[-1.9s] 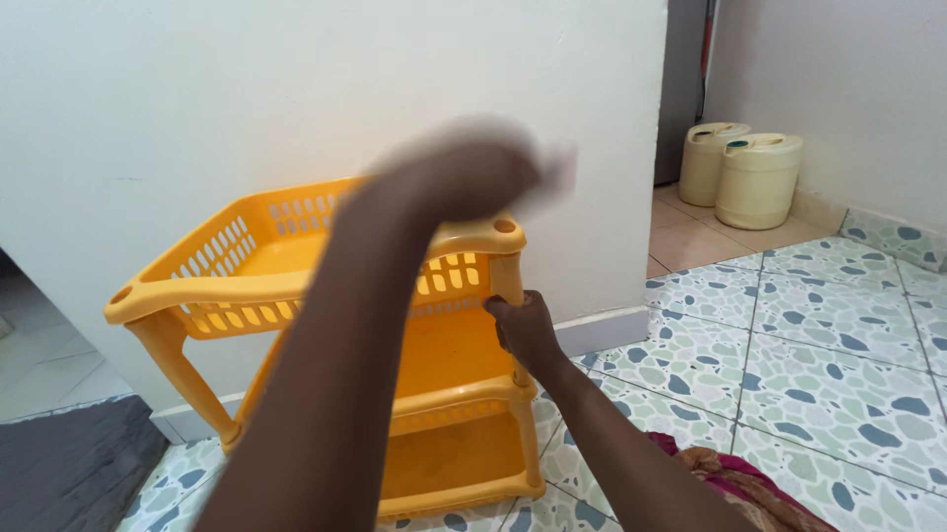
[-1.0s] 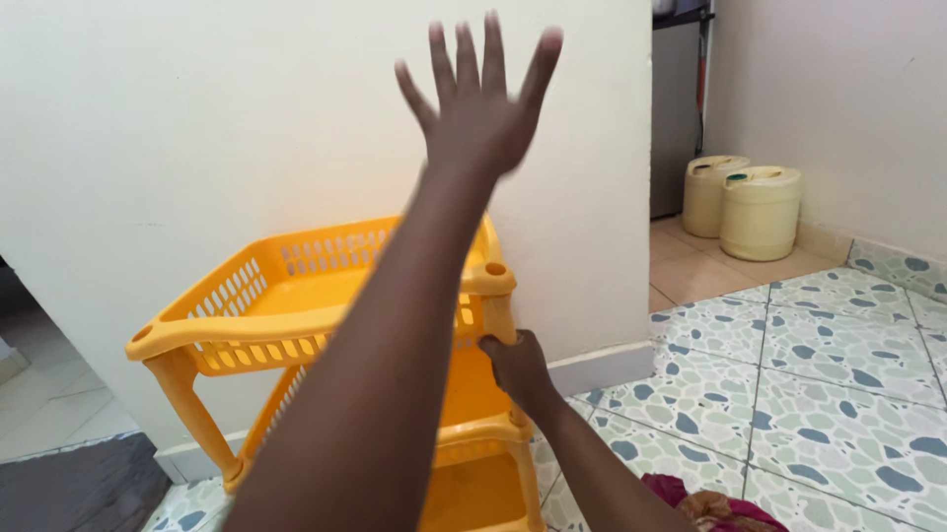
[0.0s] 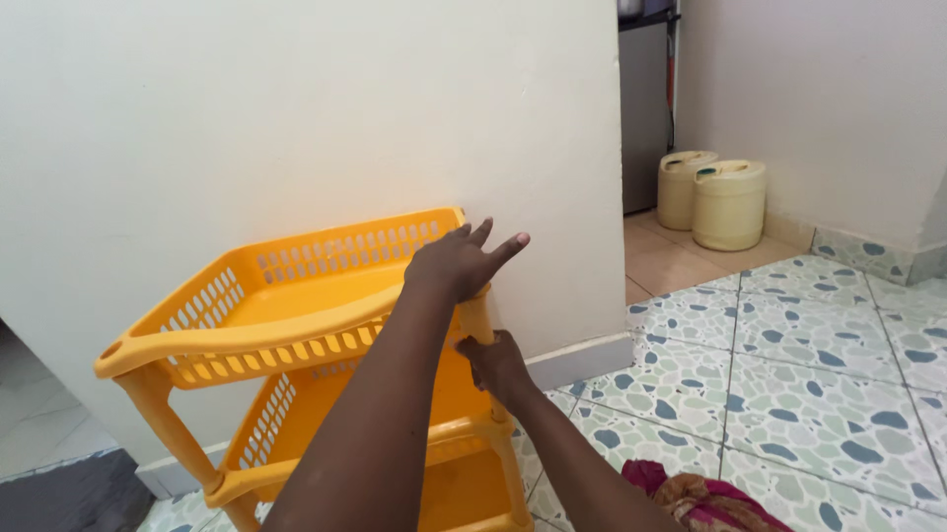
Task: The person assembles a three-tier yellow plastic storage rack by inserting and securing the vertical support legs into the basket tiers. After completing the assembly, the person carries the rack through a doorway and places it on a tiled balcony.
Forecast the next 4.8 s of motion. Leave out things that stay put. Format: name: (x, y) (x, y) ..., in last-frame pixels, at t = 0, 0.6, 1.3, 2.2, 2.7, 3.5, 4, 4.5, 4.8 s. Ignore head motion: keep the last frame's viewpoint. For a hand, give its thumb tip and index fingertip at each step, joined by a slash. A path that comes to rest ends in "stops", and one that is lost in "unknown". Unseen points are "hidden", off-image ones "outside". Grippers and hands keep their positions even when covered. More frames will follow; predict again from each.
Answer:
yellow three-tier plastic rack: (333, 387) (322, 389) (312, 398) (385, 391) (420, 384) (454, 367) (449, 366) (452, 366) (422, 386)
left hand: (523, 242)/(482, 219) (518, 236)/(478, 234) (521, 251)/(469, 238) (355, 301)/(332, 290) (133, 336)/(156, 308) (159, 435)/(235, 420) (238, 503)/(257, 492) (274, 504)/(259, 493) (257, 506)/(248, 495)
right hand: (456, 342)/(465, 356) (457, 334)/(468, 342) (452, 357)/(460, 360) (483, 330)/(495, 347) (528, 334)/(545, 338) (57, 381)/(128, 317) (104, 350)/(164, 346) (61, 384)/(124, 342) (393, 277)/(390, 281)

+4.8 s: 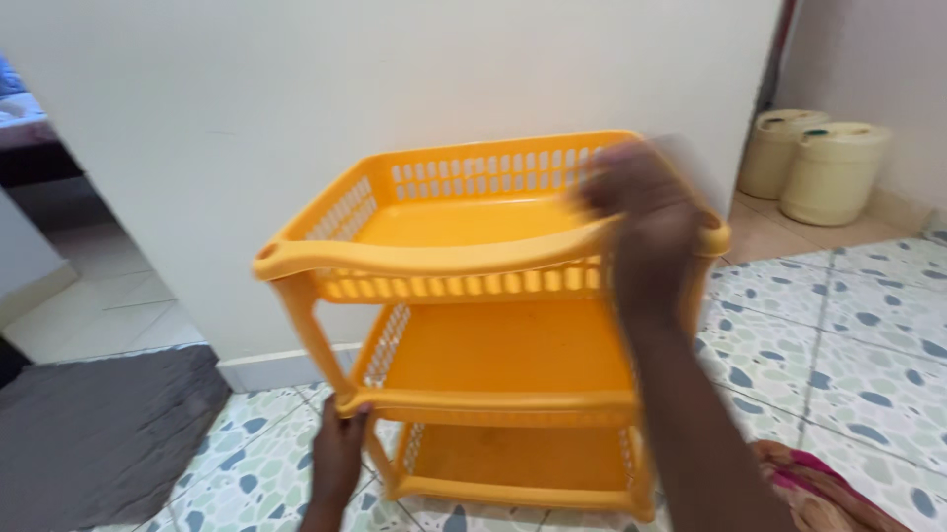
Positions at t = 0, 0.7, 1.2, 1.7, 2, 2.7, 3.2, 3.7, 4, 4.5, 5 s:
yellow three-tier plastic rack: (496, 322) (392, 342) (381, 363) (335, 371) (305, 375) (349, 371) stops
yellow plastic support leg: hidden (559, 352) (559, 352) (559, 352) (559, 352) (559, 352) (559, 352) (572, 399) (560, 425) (549, 420) (561, 422)
left hand: (367, 406)/(354, 396) (314, 392)/(311, 414) (348, 401)/(340, 396) (336, 345)/(331, 338) (402, 218)/(402, 207) (567, 408)/(545, 364) (547, 377)/(528, 353) (527, 399)/(516, 405) (525, 385)/(531, 401) (519, 373)/(528, 376) (557, 365)/(551, 376)
right hand: (624, 171)/(602, 179) (587, 359)/(565, 386) (566, 444)/(555, 457) (562, 360)/(530, 376) (522, 349)/(501, 381) (549, 382)/(554, 381) (548, 395)/(544, 347) (548, 404)/(561, 398) (547, 403)/(550, 390) (547, 392)/(558, 402) (555, 385)/(544, 397)

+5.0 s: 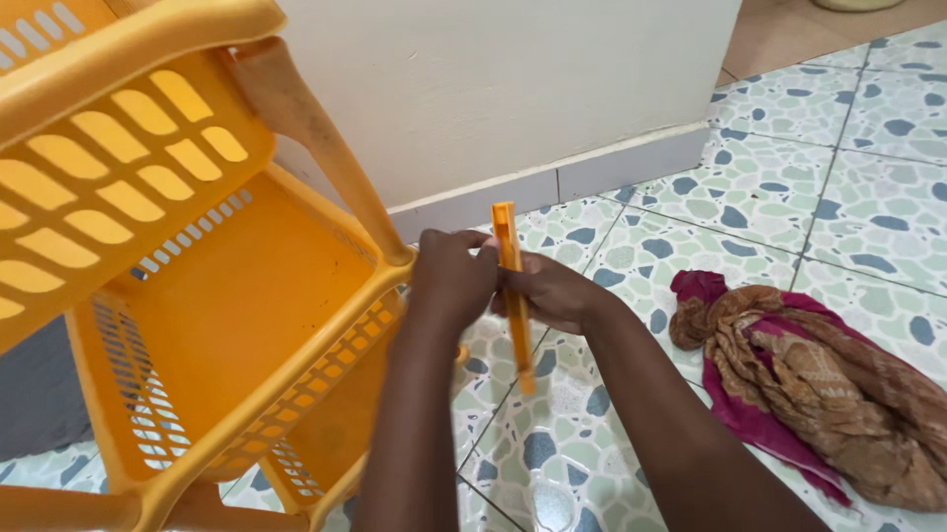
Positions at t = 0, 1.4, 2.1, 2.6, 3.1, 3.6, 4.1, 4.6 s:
yellow three-tier plastic rack: (200, 273) (161, 281) (144, 270) (142, 283) (135, 291) (128, 279) (128, 287) (120, 289)
yellow plastic support leg: (515, 299) (439, 302) (414, 308) (417, 316) (414, 310) (409, 315) (413, 327) (398, 329)
left hand: (489, 235)/(485, 249) (399, 277)/(372, 274) (383, 270)/(359, 269) (384, 290)/(370, 290) (391, 283)/(372, 289) (337, 221)/(293, 219) (325, 243)/(325, 271) (282, 238)/(295, 238)
right hand: (494, 260)/(485, 275) (425, 310)/(430, 292) (408, 318)/(415, 293) (408, 329)/(409, 302) (413, 328)/(415, 301) (438, 321)/(428, 301) (395, 112)/(405, 95) (384, 266)/(399, 290)

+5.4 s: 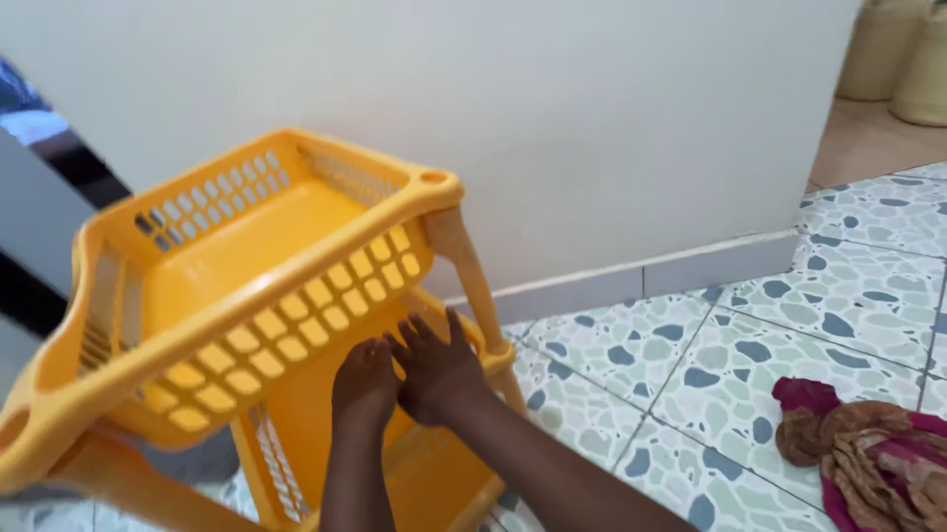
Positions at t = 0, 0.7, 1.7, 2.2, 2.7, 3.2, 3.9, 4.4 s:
yellow three-tier plastic rack: (296, 355) (301, 332) (315, 362) (303, 364) (293, 346) (292, 344) (309, 360) (322, 355)
yellow plastic support leg: (512, 396) (512, 396) (512, 396) (512, 396) (512, 396) (492, 417) (525, 383) (525, 383)
left hand: (380, 341)/(376, 340) (470, 321)/(457, 334) (453, 166)/(440, 189) (446, 169)/(426, 194) (497, 331)/(472, 295) (447, 360)/(443, 392) (456, 324)/(453, 325) (477, 289)/(467, 285)
right hand: (389, 374)/(385, 323) (481, 214)/(475, 221) (483, 231)/(462, 283) (469, 249)/(455, 296) (519, 297)/(486, 322) (491, 382)/(488, 373) (524, 332)/(517, 338) (451, 375)/(448, 379)

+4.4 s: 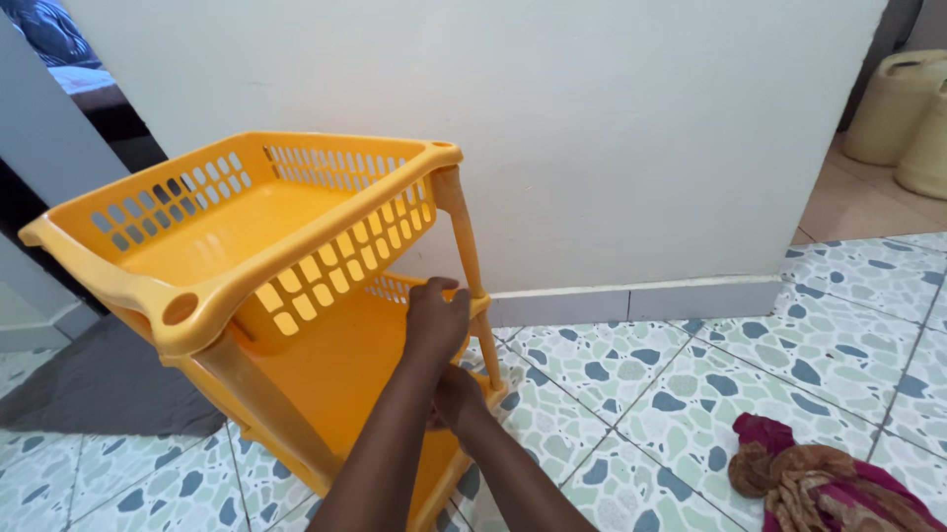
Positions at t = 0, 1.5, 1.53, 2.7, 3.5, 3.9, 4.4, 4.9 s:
yellow three-tier plastic rack: (311, 328) (463, 299) (463, 300) (496, 285) (474, 278) (464, 276) (499, 275) (540, 275)
left hand: (463, 291)/(454, 287) (588, 334)/(581, 331) (589, 332)/(582, 331) (728, 79)/(675, 59) (534, 139)/(504, 114) (474, 177)/(445, 182) (721, 177)/(686, 147) (729, 181)/(678, 163)
right hand: (429, 371)/(425, 375) (649, 378)/(624, 374) (648, 376)/(625, 372) (613, 280)/(611, 282) (614, 245)/(617, 266) (615, 248)/(628, 260) (624, 235)/(630, 262) (624, 249)/(635, 264)

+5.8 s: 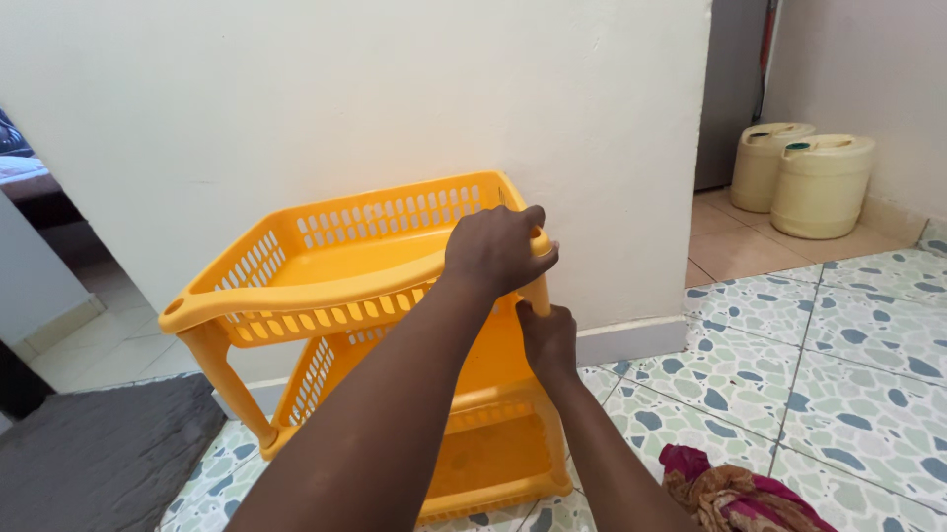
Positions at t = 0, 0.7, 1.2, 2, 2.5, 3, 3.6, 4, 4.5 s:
yellow three-tier plastic rack: (400, 352) (399, 350) (407, 358) (383, 378) (384, 374) (457, 356) (560, 332) (556, 337) (524, 343)
left hand: (559, 249)/(532, 234) (558, 273)/(539, 211) (299, 334)/(257, 289) (185, 364)/(212, 377) (228, 306)/(240, 309) (323, 374)/(312, 362) (468, 417)/(448, 411) (462, 424)/(441, 427) (441, 381)/(399, 335)
right hand: (519, 300)/(522, 326) (513, 311)/(524, 328) (531, 297)/(544, 324) (310, 285)/(352, 214) (146, 282)/(198, 257) (236, 230)/(279, 211) (345, 287)/(371, 248) (284, 95)/(333, 46) (319, 280)/(362, 228)

